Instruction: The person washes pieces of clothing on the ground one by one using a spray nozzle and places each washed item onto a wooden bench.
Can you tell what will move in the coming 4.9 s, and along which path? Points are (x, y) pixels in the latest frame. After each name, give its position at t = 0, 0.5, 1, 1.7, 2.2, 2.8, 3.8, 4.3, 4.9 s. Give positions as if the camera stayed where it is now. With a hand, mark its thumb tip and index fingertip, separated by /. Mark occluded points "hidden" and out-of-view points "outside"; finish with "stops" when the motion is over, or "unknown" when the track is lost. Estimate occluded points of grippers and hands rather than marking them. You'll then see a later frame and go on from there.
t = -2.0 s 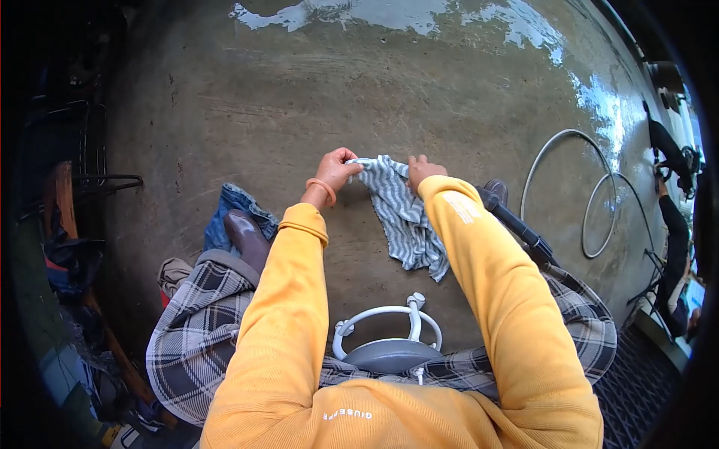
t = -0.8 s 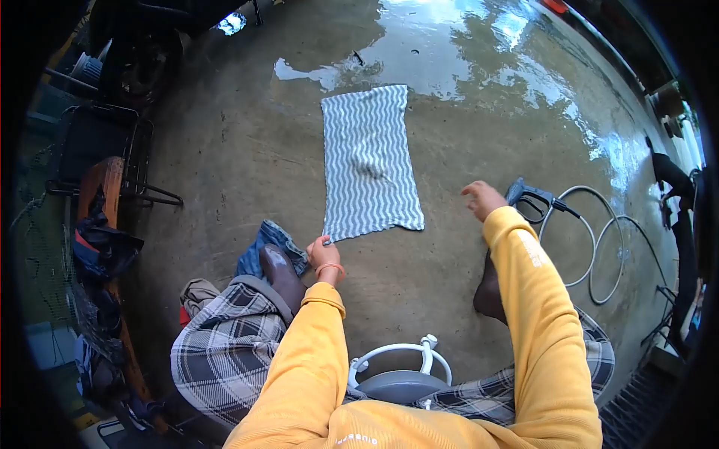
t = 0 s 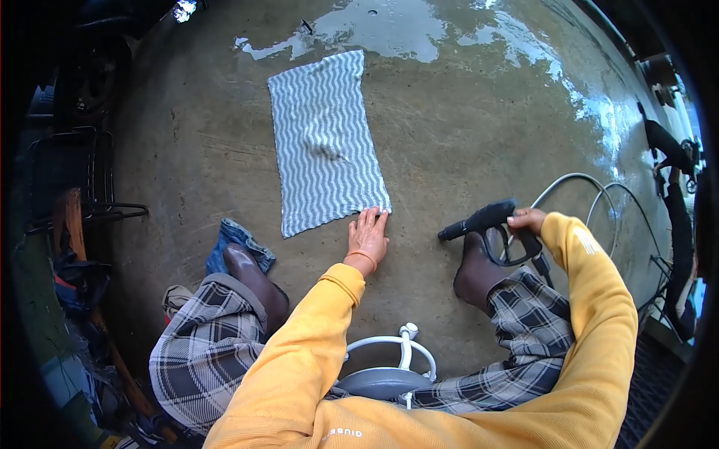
black spray nozzle gun: (488, 218) (564, 194) (515, 328) (271, 326) (291, 258) (189, 243) (111, 216) (130, 261) (172, 266)
left hand: (385, 241)/(384, 212) (391, 233)/(388, 210) (399, 234)/(392, 211) (413, 254)/(401, 220) stops
right hand: (507, 219)/(505, 225) (562, 183)/(552, 202) (564, 273)/(568, 223) (426, 315)/(409, 245) (400, 319)/(362, 219) (377, 217)/(371, 143) (355, 151)/(350, 86) (346, 212)/(333, 145) (340, 266)/(316, 189)

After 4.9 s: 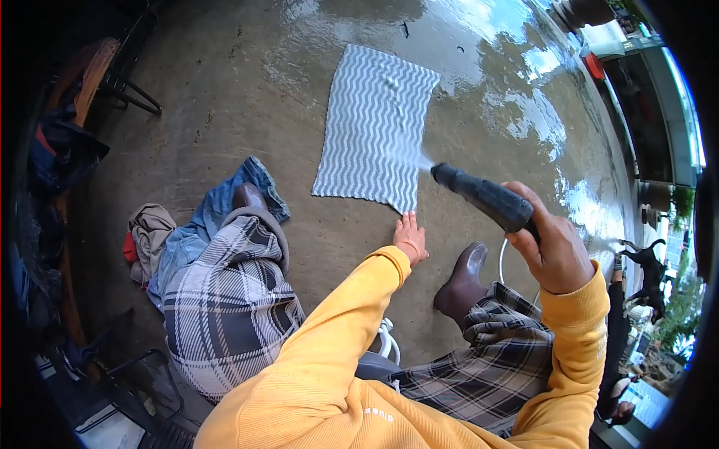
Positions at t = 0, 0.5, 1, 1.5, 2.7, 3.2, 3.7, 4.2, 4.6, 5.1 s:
grey and white wavy-striped cloth: (376, 127) (376, 126) (377, 123) (378, 123) (379, 121) (380, 124) (379, 154) (376, 156) hidden hidden
black spray nozzle gun: (485, 195) (453, 231) (467, 249) (486, 198) (538, 142) (519, 169) (512, 184) (485, 175) (450, 223) (486, 205)
right hand: (507, 234)/(510, 190) (477, 273)/(474, 221) (495, 304)/(498, 237) (511, 249)/(513, 188) (551, 178)/(555, 151) (535, 208)/(545, 166) (528, 222)/(541, 173) (503, 232)/(512, 172) (476, 270)/(476, 209) (504, 252)/(514, 190)

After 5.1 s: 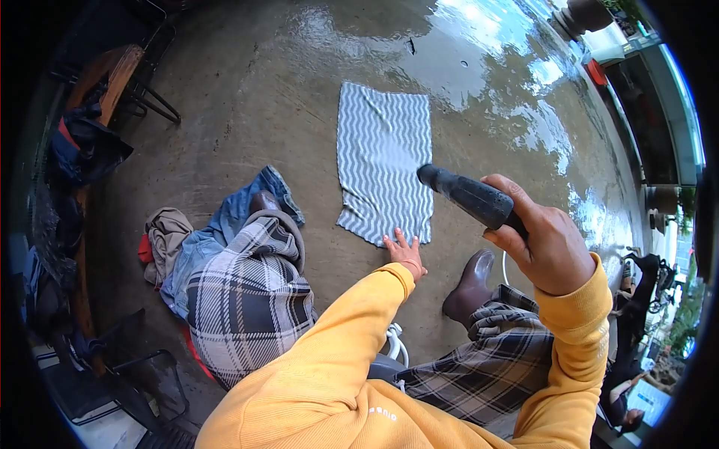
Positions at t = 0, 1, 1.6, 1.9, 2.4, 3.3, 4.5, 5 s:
grey and white wavy-striped cloth: hidden (387, 164) (387, 166) (387, 162) (392, 124) (370, 135) (380, 152) (381, 152)
black spray nozzle gun: (469, 195) (503, 171) (519, 188) (520, 192) (604, 183) (484, 254) (486, 231) (474, 240)
right hand: (487, 235)/(492, 181) (519, 207)/(526, 162) (532, 227)/(542, 184) (532, 227)/(542, 188) (612, 226)/(610, 204) (496, 294)/(505, 251) (500, 258)/(507, 224) (487, 274)/(493, 236)

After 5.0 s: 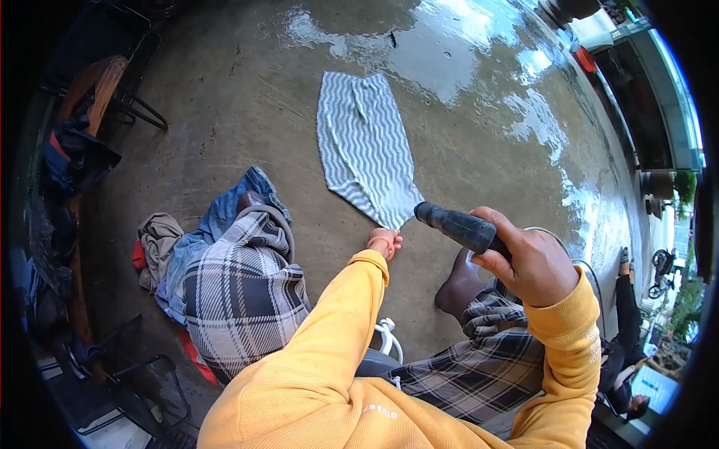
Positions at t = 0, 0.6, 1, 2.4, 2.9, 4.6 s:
grey and white wavy-striped cloth: (366, 146) (364, 148) (365, 149) (374, 169) stops
black spray nozzle gun: (458, 227) (447, 220) (424, 240) (463, 195) (463, 172) (490, 152)
left hand: (397, 231)/(400, 234) (397, 230)/(400, 233) (395, 234)/(399, 235) (406, 254)/(406, 255) (397, 251)/(390, 239) (380, 239)/(390, 234)
right hand: (474, 263)/(479, 221) (469, 266)/(472, 213) (447, 282)/(446, 231) (483, 224)/(487, 185) (479, 211)/(492, 164) (503, 199)/(514, 149)

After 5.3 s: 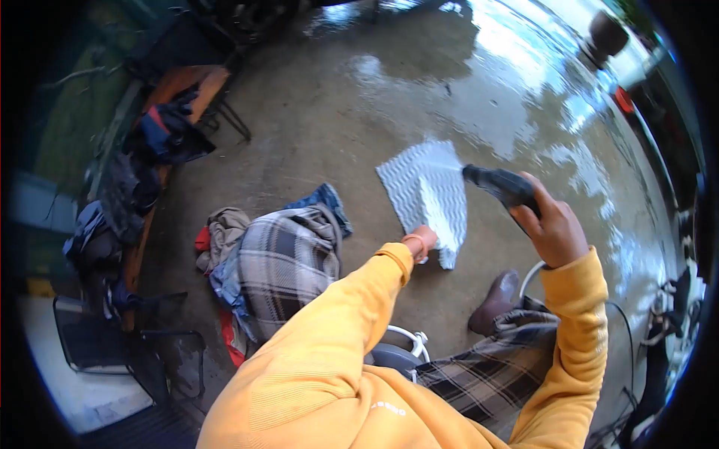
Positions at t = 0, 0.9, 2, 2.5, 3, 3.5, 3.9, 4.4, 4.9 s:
grey and white wavy-striped cloth: (428, 200) (120, 177) (127, 189) stops
black spray nozzle gun: (501, 185) (487, 180) (497, 187) (591, 178) (492, 181) (463, 184) (456, 206) (454, 201) (474, 196)
blue shirt: hidden (251, 312) (161, 161) (393, 124) (416, 179) stops
left hand: (433, 235)/(430, 239) (123, 222)/(117, 216) (185, 79)/(191, 72) (419, 199)/(429, 194) (432, 268)/(429, 244) (440, 270)/(437, 249) (444, 279)/(440, 256) (447, 285)/(444, 259) (454, 289)/(448, 266)
right hand: (516, 210)/(521, 177) (516, 206)/(516, 179) (524, 214)/(526, 184) (608, 219)/(607, 198) (510, 216)/(512, 180) (478, 218)/(483, 179) (472, 236)/(477, 200) (470, 233)/(474, 197) (488, 225)/(493, 188)

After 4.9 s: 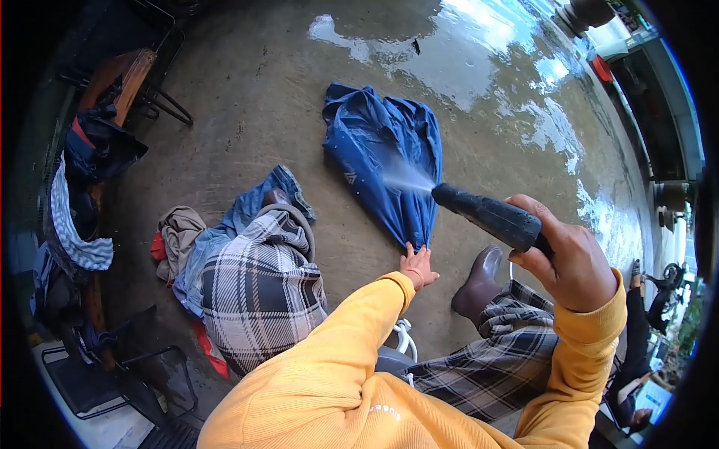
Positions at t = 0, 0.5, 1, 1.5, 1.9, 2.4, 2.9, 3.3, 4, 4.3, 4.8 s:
black spray nozzle gun: (491, 217) (515, 206) (503, 176) (471, 204) (466, 197) (459, 213) (474, 202) (454, 208) (467, 241) (501, 222) (472, 216)
blue shirt: (386, 157) (404, 164) (403, 177) (399, 176) (400, 185) (399, 182) (398, 184) (397, 183) (394, 180) (395, 171) (394, 168)
left hand: (436, 274)/(426, 247) (443, 280)/(435, 259) (447, 287)/(437, 271) (388, 225)/(391, 218) (415, 250)/(416, 250) (402, 223)/(400, 223) (357, 191)/(348, 186) (358, 215)/(358, 213) (345, 217)/(344, 216) (375, 189)/(373, 182) (389, 215)/(386, 199)
right hand: (508, 258)/(515, 206) (532, 227)/(535, 191) (522, 221)/(528, 172) (498, 256)/(501, 190) (488, 257)/(493, 192) (487, 262)/(490, 196) (497, 259)/(502, 192) (479, 271)/(484, 202) (491, 293)/(494, 224) (516, 280)/(529, 209) (494, 269)/(500, 208)

